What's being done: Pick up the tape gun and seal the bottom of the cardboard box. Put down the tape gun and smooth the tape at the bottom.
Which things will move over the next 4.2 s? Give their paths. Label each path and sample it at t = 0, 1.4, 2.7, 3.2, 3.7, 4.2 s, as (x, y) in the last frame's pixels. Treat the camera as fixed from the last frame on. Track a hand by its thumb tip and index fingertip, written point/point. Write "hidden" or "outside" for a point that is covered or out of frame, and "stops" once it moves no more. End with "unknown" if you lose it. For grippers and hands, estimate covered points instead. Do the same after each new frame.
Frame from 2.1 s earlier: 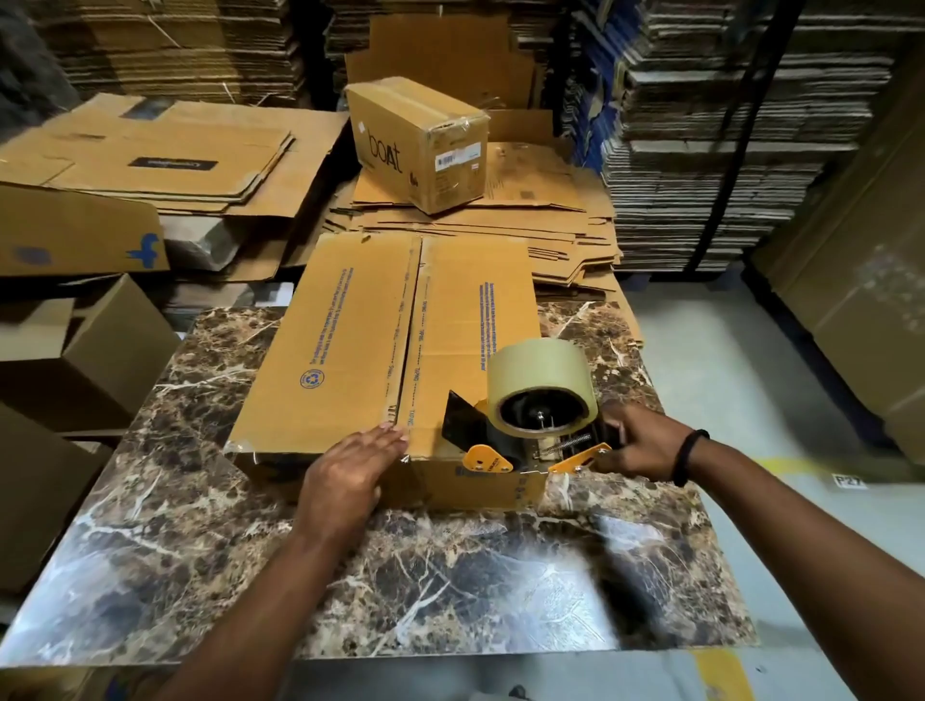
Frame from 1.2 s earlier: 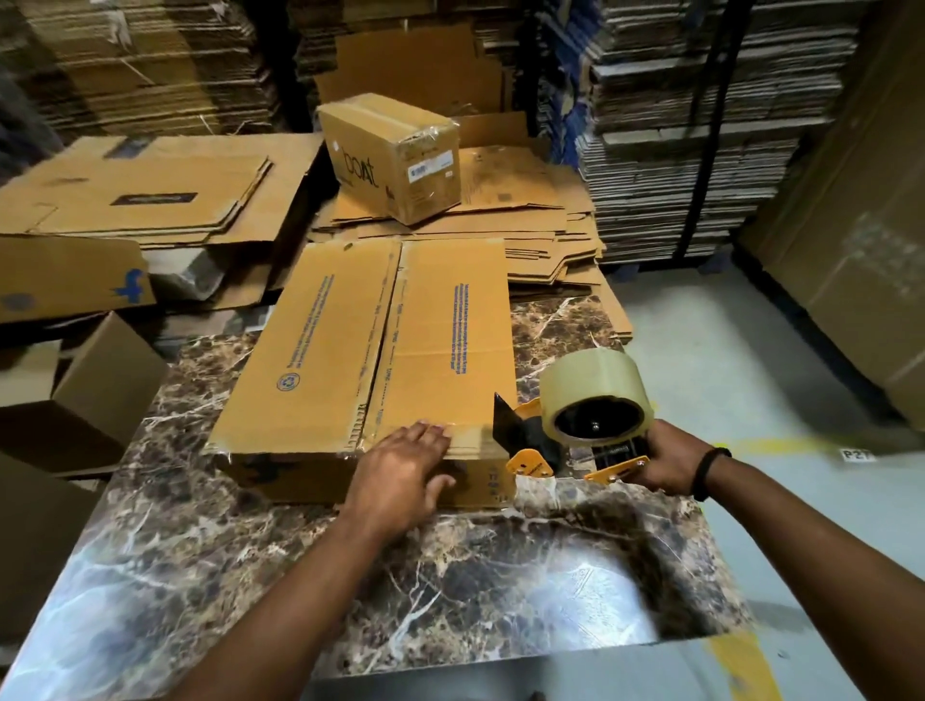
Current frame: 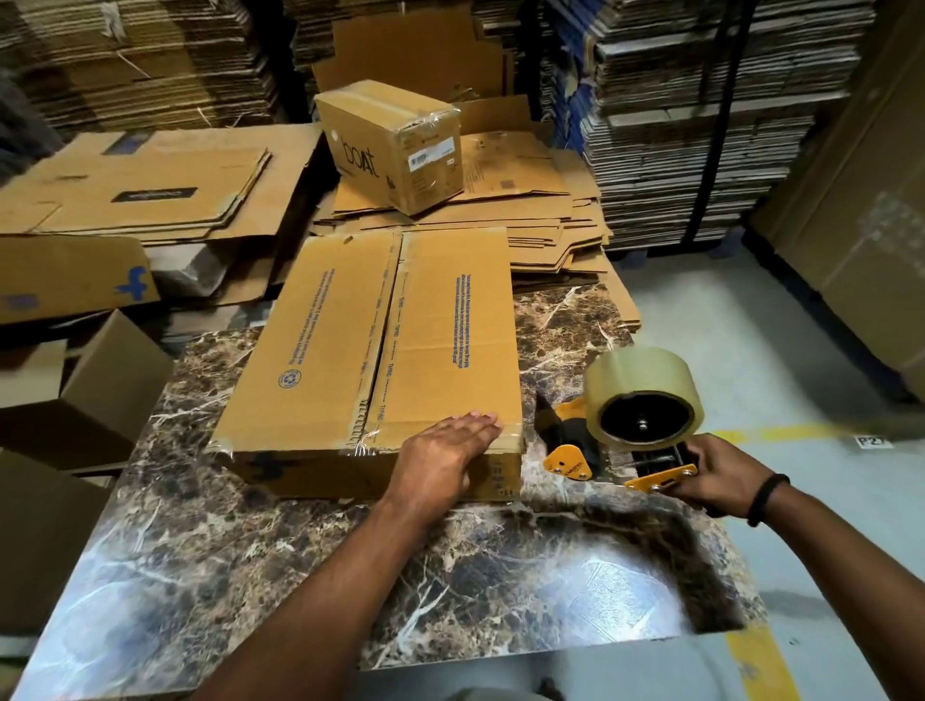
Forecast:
orange and black tape gun: (636, 437) (588, 451) (621, 410) stops
left hand: (460, 479)/(502, 426) (476, 473)/(509, 419) (467, 459)/(509, 415) (495, 458)/(513, 405) (499, 469)/(498, 395) (490, 477)/(508, 407)
right hand: (663, 487)/(662, 478) (643, 458)/(639, 447) (613, 456)/(625, 462) (618, 436)/(651, 441) (521, 444)/(518, 416) (476, 493)/(520, 425)

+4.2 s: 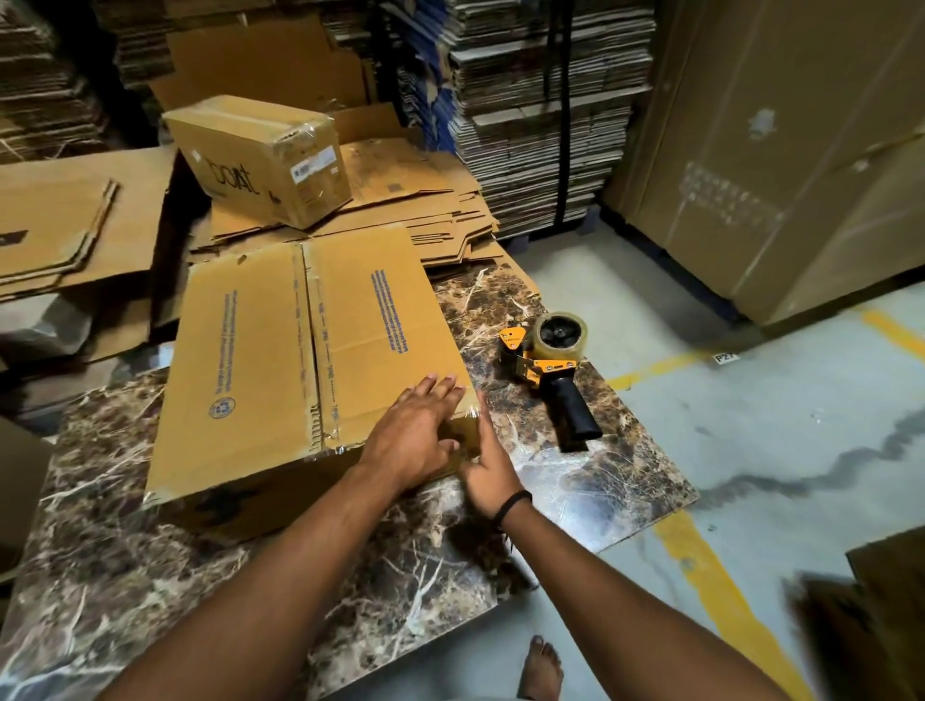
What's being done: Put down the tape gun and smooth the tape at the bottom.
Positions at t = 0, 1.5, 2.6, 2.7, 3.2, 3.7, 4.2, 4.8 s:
left hand: (461, 440)/(463, 374) (453, 437)/(456, 367) (424, 422)/(420, 386) (381, 427)/(371, 394) (281, 459)/(271, 432) (178, 503)/(175, 471) (226, 504)/(141, 508) (111, 523)/(151, 515)
right hand: (451, 461)/(475, 390) (479, 413)/(474, 393) (451, 425)/(452, 384) (445, 424)/(449, 382) (379, 439)/(389, 395) (286, 481)/(283, 432) (235, 464)/(265, 435) (172, 473)/(228, 442)

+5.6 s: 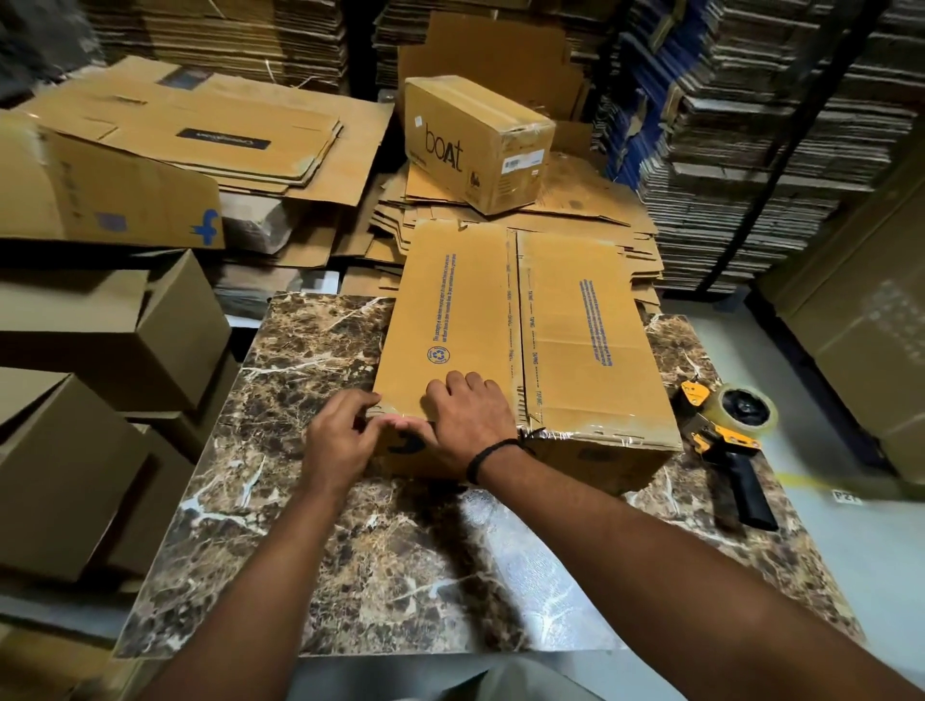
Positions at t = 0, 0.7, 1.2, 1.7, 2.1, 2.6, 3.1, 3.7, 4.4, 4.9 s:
left hand: (387, 418)/(377, 397) (412, 418)/(398, 396) (453, 426)/(446, 399) (502, 427)/(490, 399) (498, 430)/(494, 401) (520, 437)/(518, 404) (538, 437)/(544, 404) (582, 435)/(573, 402) (616, 416)/(600, 380) (609, 414)/(594, 389)
right hand: (403, 417)/(442, 396) (443, 425)/(472, 405) (489, 423)/(518, 413) (533, 425)/(558, 422) (538, 436)/(563, 425) (540, 435)/(557, 419) (596, 441)/(605, 432) (668, 433)/(651, 415) (672, 448)/(673, 408) (661, 446)/(659, 415)

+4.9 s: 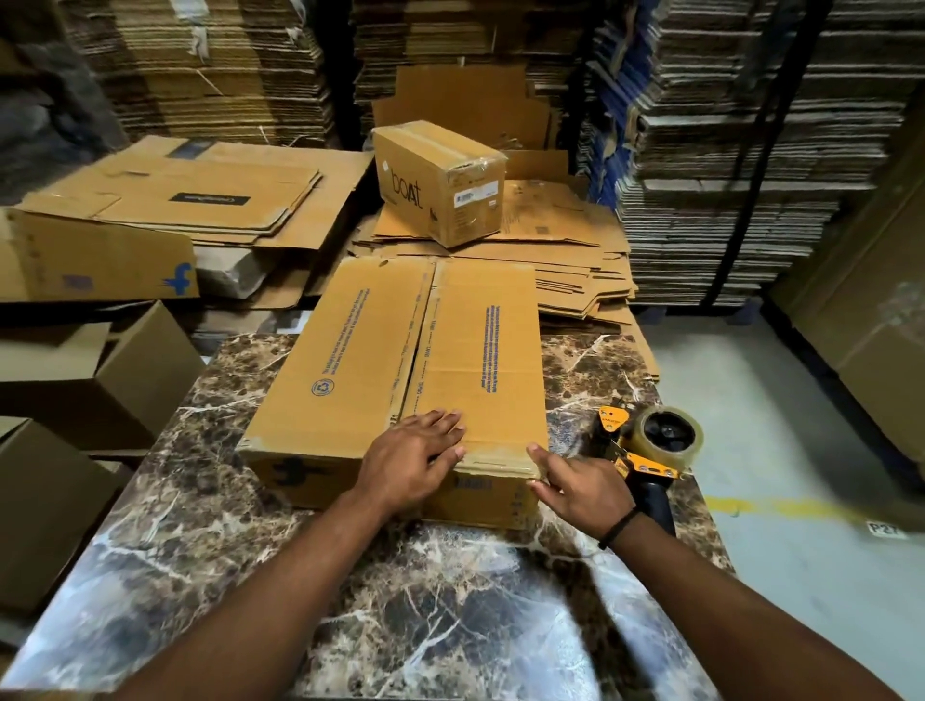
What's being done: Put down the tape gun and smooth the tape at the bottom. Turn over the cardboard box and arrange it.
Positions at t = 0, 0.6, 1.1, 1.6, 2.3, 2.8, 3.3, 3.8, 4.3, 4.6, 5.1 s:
large brown cardboard box with blue print: (410, 380) (412, 382) (392, 376) (385, 387) (377, 388) (393, 390) (388, 386) (390, 397) (380, 388) (385, 397) (384, 398)
left hand: (462, 445)/(464, 419) (446, 442)/(429, 406) (356, 448)/(359, 393) (263, 441)/(294, 399) (336, 433)/(317, 396) (295, 413)/(267, 368) (265, 418)/(235, 372) (284, 405)/(271, 379) (286, 468)/(293, 426) (236, 454)/(267, 406) (353, 471)/(300, 418)
right hand: (527, 477)/(531, 444) (538, 431)/(530, 412) (473, 406)/(504, 364) (383, 468)/(439, 427) (499, 351)/(538, 333) (494, 390)/(542, 350) (484, 387)/(514, 349) (479, 399)/(507, 362) (479, 406)/(511, 372) (451, 452)/(494, 418) (508, 379)/(532, 336)

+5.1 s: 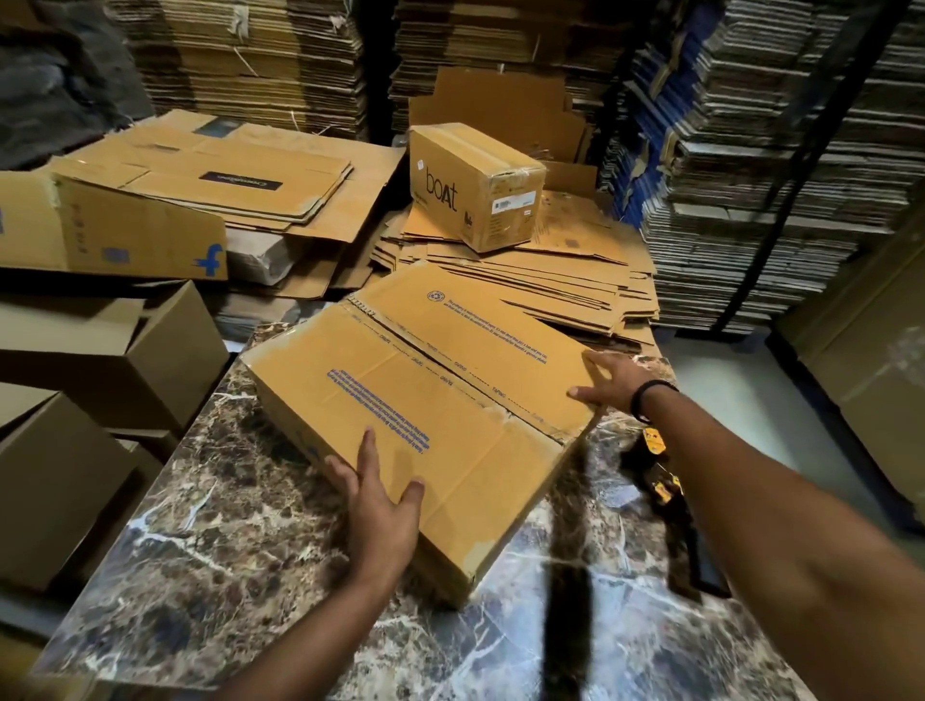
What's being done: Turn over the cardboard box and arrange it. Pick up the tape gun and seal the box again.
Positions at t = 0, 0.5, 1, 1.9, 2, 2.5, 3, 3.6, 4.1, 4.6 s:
orange and black tape gun: (679, 489) (679, 489) (679, 489) (679, 489) (679, 489) (679, 489) (701, 486) (707, 459) (627, 379) (417, 386)
large brown cardboard box with blue print: (435, 402) (452, 394) (474, 388) (478, 388) stops
left hand: (422, 477)/(374, 419) (363, 430)/(339, 383) (395, 446)/(361, 397) (468, 488)/(458, 442) (468, 484)/(459, 441) (538, 500)/(522, 415) (546, 492)/(536, 414) (552, 495)/(537, 416) (563, 418)/(542, 383) (298, 392)/(331, 399)
right hand: (567, 395)/(588, 353) (567, 427)/(590, 386) (569, 474)/(596, 433) (473, 477)/(498, 456) (474, 481)/(499, 458) (608, 412)/(606, 416) (678, 527)/(680, 530) (670, 487)/(687, 499) (598, 435)/(606, 433) (434, 457)/(436, 454)

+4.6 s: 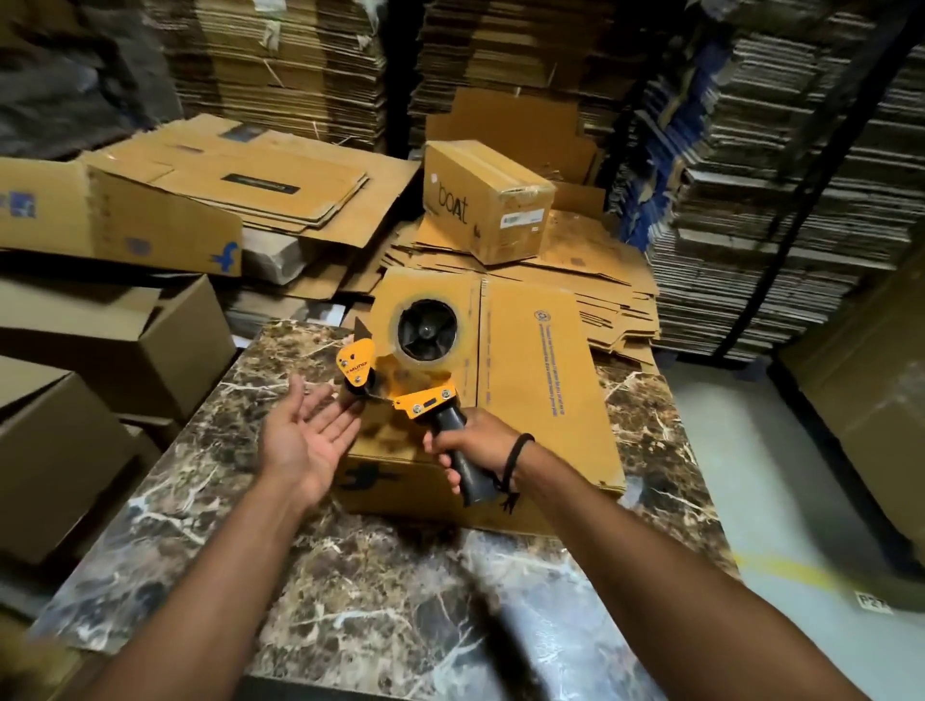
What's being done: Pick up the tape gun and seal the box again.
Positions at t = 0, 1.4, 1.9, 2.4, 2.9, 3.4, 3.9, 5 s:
orange and black tape gun: (416, 382) (310, 424) (480, 424) (478, 432) (477, 438) (581, 461) (636, 468) (687, 492)
left hand: (302, 379)/(333, 390) (320, 491)/(324, 486) (334, 463)/(321, 449) (349, 481)/(318, 456) (360, 472)/(361, 438) (401, 472)/(388, 425) (404, 474)/(410, 432) (493, 491)/(499, 441)
right hand: (428, 450)/(430, 447) (396, 450)/(394, 442) (544, 469)/(542, 460) (542, 475)/(539, 466) (549, 477)/(549, 466) (636, 500)/(637, 491) (686, 512)/(684, 501) (722, 544)/(717, 539)

